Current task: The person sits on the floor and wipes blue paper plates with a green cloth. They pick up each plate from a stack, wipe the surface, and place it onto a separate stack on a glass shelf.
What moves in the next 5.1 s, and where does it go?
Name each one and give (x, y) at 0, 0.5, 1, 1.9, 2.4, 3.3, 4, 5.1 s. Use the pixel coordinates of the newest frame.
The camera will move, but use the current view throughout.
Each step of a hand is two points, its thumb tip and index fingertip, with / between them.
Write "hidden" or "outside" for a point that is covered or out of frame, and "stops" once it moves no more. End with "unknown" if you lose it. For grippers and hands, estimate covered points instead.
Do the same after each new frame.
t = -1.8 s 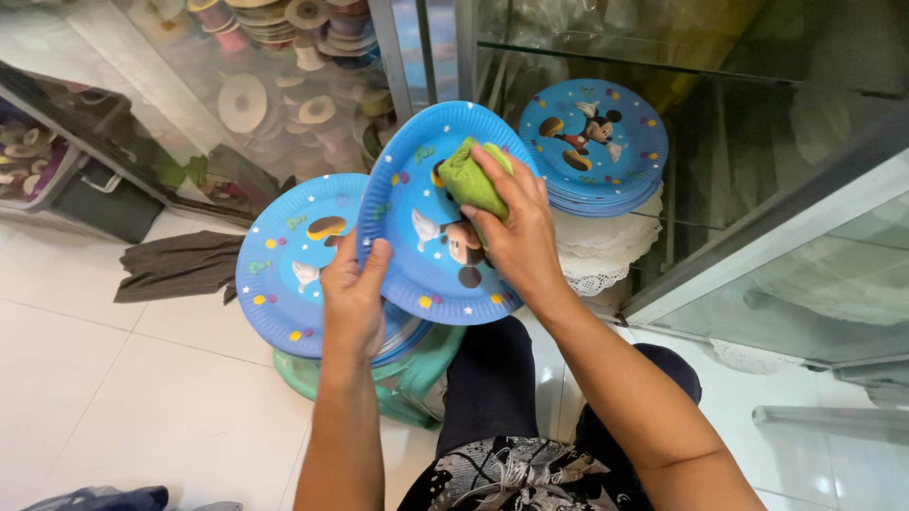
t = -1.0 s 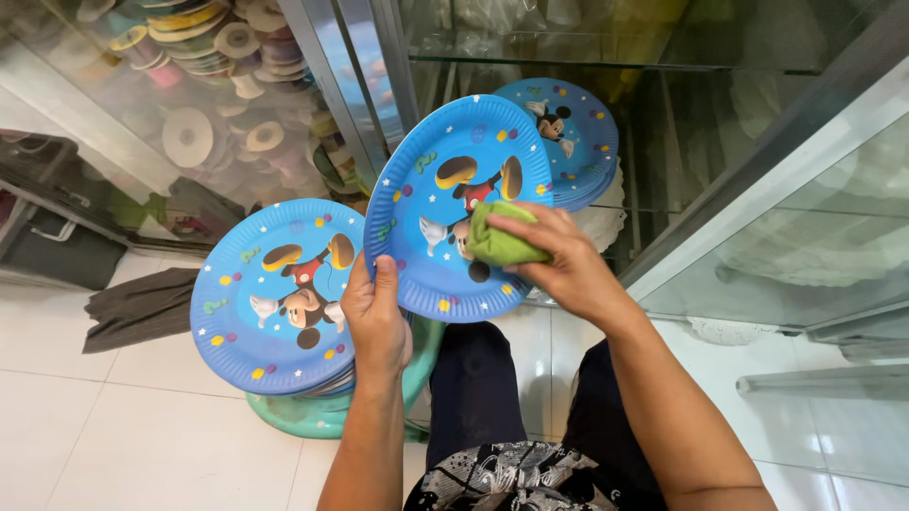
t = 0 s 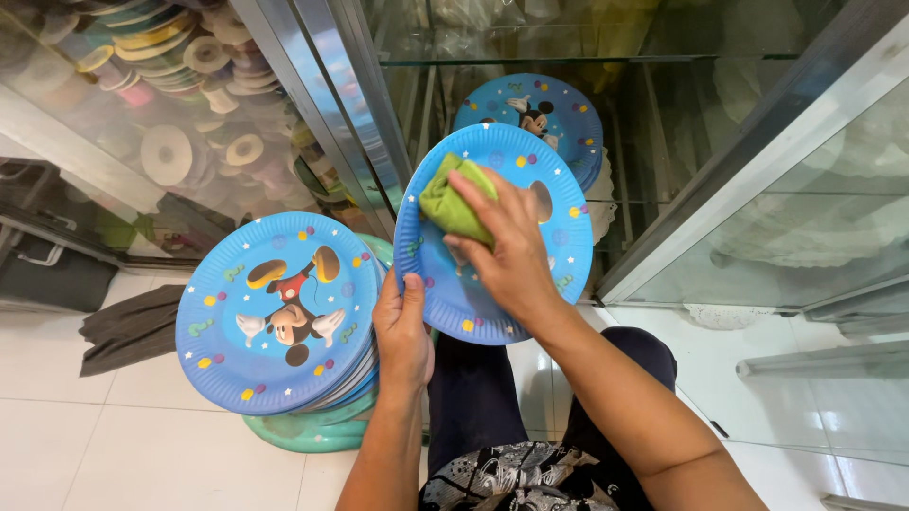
green cloth: (456, 200) (451, 271) (547, 194) (457, 250) (522, 261) (510, 251) (528, 178) (545, 251)
blue Mickey Mouse paper plate: (493, 233) (464, 219) (483, 229) (499, 230) (474, 220) (497, 228) (518, 238) (479, 222)
left hand: (409, 270)/(423, 248) (379, 269)/(387, 238) (397, 277)/(411, 251) (409, 273)/(425, 248) (388, 277)/(403, 252) (408, 278)/(431, 266) (425, 282)/(443, 258) (389, 277)/(409, 257)
right hand: (444, 236)/(453, 172) (454, 301)/(431, 257) (542, 223)/(552, 166) (455, 287)/(441, 235) (533, 291)/(510, 241) (512, 282)/(501, 236) (515, 209)/(541, 143) (553, 282)/(531, 232)

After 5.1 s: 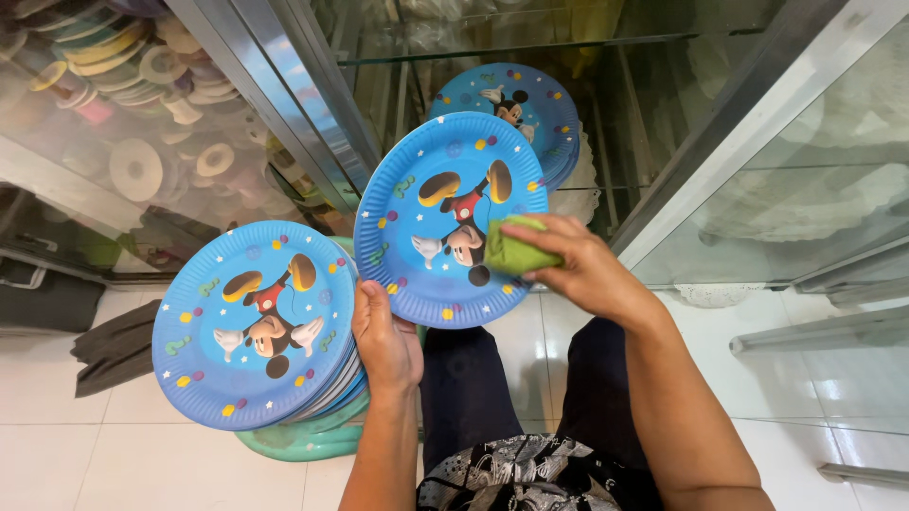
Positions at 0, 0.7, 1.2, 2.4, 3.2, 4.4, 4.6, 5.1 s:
green cloth: (518, 246) (460, 252) (524, 157) (481, 259) (486, 201) (481, 166) (448, 204) (490, 242)
blue Mickey Mouse paper plate: (452, 220) (474, 224) (477, 230) (453, 194) (467, 202) (511, 225) (502, 214) (471, 186)
left hand: (363, 282)/(383, 260) (386, 286)/(398, 261) (388, 283)/(407, 258) (366, 259)/(388, 250) (379, 264)/(397, 247) (415, 270)/(437, 262) (408, 261)/(431, 258) (387, 239)/(410, 240)
right hand: (528, 277)/(502, 228) (462, 281)/(445, 235) (509, 182)/(532, 121) (495, 288)/(459, 244) (484, 231)/(472, 175) (478, 198)/(486, 133) (448, 237)/(437, 175) (501, 269)/(469, 225)

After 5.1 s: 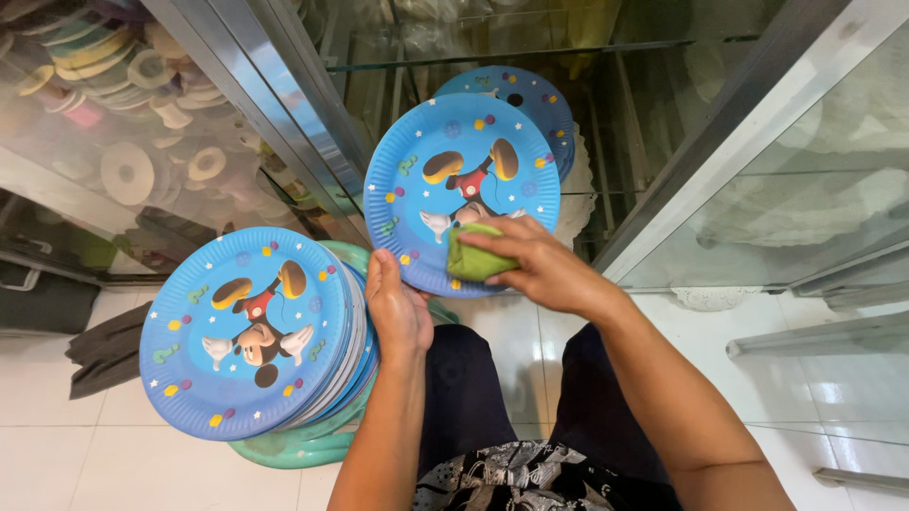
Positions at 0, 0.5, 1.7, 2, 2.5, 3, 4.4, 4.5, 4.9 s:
green cloth: (480, 253) (584, 176) (586, 146) (586, 148) (597, 157) (503, 199) (292, 300) stops
blue Mickey Mouse paper plate: (462, 194) (484, 171) (491, 132) stops
blue Mickey Mouse paper plate: (243, 331) (243, 331) (243, 331) (243, 331) (243, 331) (243, 331) (228, 335) (210, 338) (188, 344)
left hand: (377, 248)/(400, 249) (417, 213)/(433, 207) (447, 172)/(414, 161) (448, 171)/(418, 160) (444, 179)/(414, 169) (403, 247)/(368, 205) (145, 332)/(98, 319) (127, 337)/(76, 317) (100, 354)/(61, 333)
right hand: (491, 280)/(458, 236) (568, 182)/(581, 134) (585, 130)/(598, 111) (584, 132)/(597, 114) (598, 144)/(616, 123) (501, 188)/(513, 148) (279, 302)/(277, 245) (281, 302)/(279, 246) (283, 309)/(274, 251)

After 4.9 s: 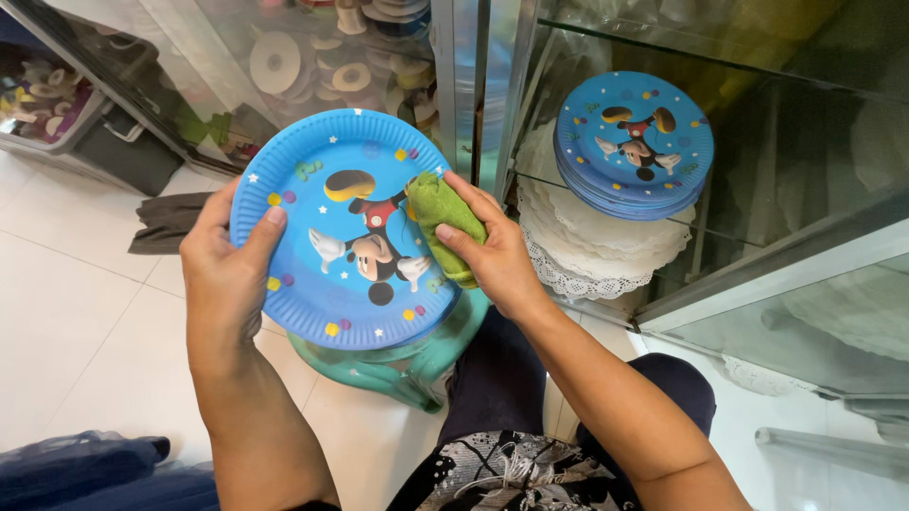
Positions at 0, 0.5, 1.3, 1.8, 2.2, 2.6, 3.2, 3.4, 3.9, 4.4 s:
green cloth: (445, 226) (500, 198) (561, 256) (684, 190) (646, 177) (578, 257) (701, 207) (726, 180) (648, 160) (585, 257)
blue Mickey Mouse paper plate: (348, 229) (443, 220) (544, 213) (591, 217) (622, 229) (598, 217) (598, 212) (607, 218) (629, 238) (582, 202)
left hand: (286, 207)/(260, 177) (369, 217)/(367, 193) (459, 224)/(471, 205) (506, 231)/(519, 212) (533, 231)/(549, 217) (508, 222)/(527, 206) (503, 234)/(523, 217) (511, 239)/(528, 220) (528, 247)/(546, 231) (484, 231)/(502, 213)
right hand: (437, 228)/(448, 172) (487, 214)/(504, 154) (552, 291)/(556, 238) (654, 207)/(702, 154) (619, 209)/(666, 148) (569, 288)/(565, 239) (677, 238)/(706, 181) (694, 204)/(748, 147) (623, 191)/(668, 125) (582, 288)/(569, 238)

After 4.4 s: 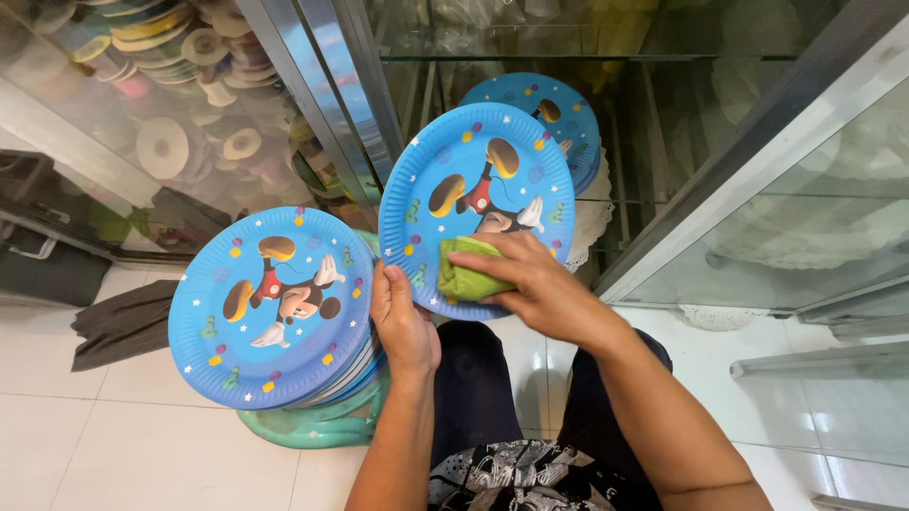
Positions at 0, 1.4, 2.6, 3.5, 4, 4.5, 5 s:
green cloth: (473, 270) (496, 270) (503, 172) (498, 283) (575, 207) (554, 151) (461, 204)
blue Mickey Mouse paper plate: (477, 212) (481, 210) (514, 231) (491, 223) (499, 224) (516, 237) (522, 240)
left hand: (385, 267)/(400, 245) (389, 272)/(402, 252) (415, 277)/(427, 253) (397, 274)/(412, 254) (406, 275)/(417, 249) (426, 276)/(439, 253) (424, 277)/(438, 255)
right hand: (481, 299)/(451, 258) (508, 299)/(478, 258) (499, 202)/(502, 138) (514, 313)/(479, 273) (573, 240)/(563, 185) (542, 185)/(560, 119) (462, 239)/(449, 182)

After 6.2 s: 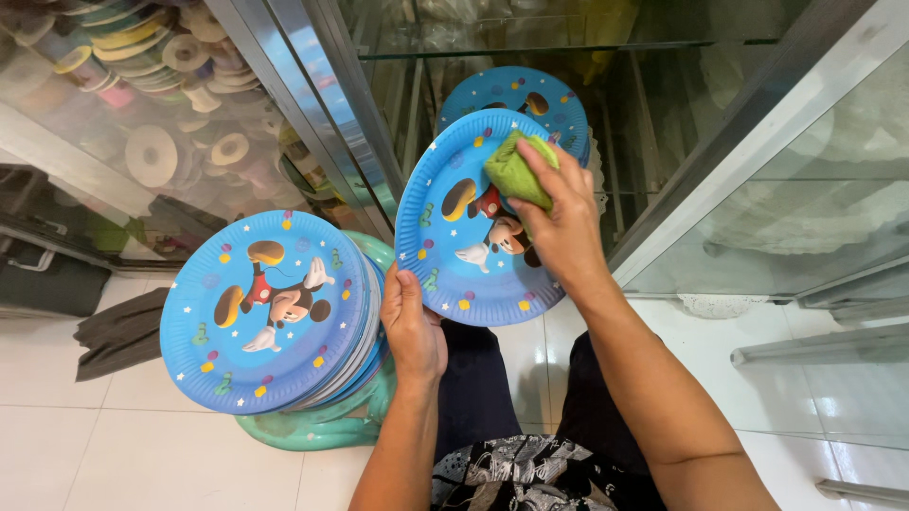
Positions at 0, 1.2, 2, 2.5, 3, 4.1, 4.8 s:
green cloth: (518, 170) (485, 279) (547, 147) (458, 186) (481, 236) (603, 124) (599, 136)
blue Mickey Mouse paper plate: (486, 217) (468, 209) (493, 219) (512, 220) (496, 189) (494, 130) (506, 121)
left hand: (397, 271)/(410, 247) (377, 270)/(390, 250) (405, 271)/(417, 249) (420, 263)/(433, 247) (415, 238)/(428, 225) (447, 160)/(431, 150) (459, 161)/(430, 148)
right hand: (516, 201)/(523, 138) (500, 307)/(464, 268) (538, 179)/(554, 117) (457, 215)/(446, 156) (492, 263)/(463, 220) (598, 111)/(619, 86) (598, 122)/(610, 104)

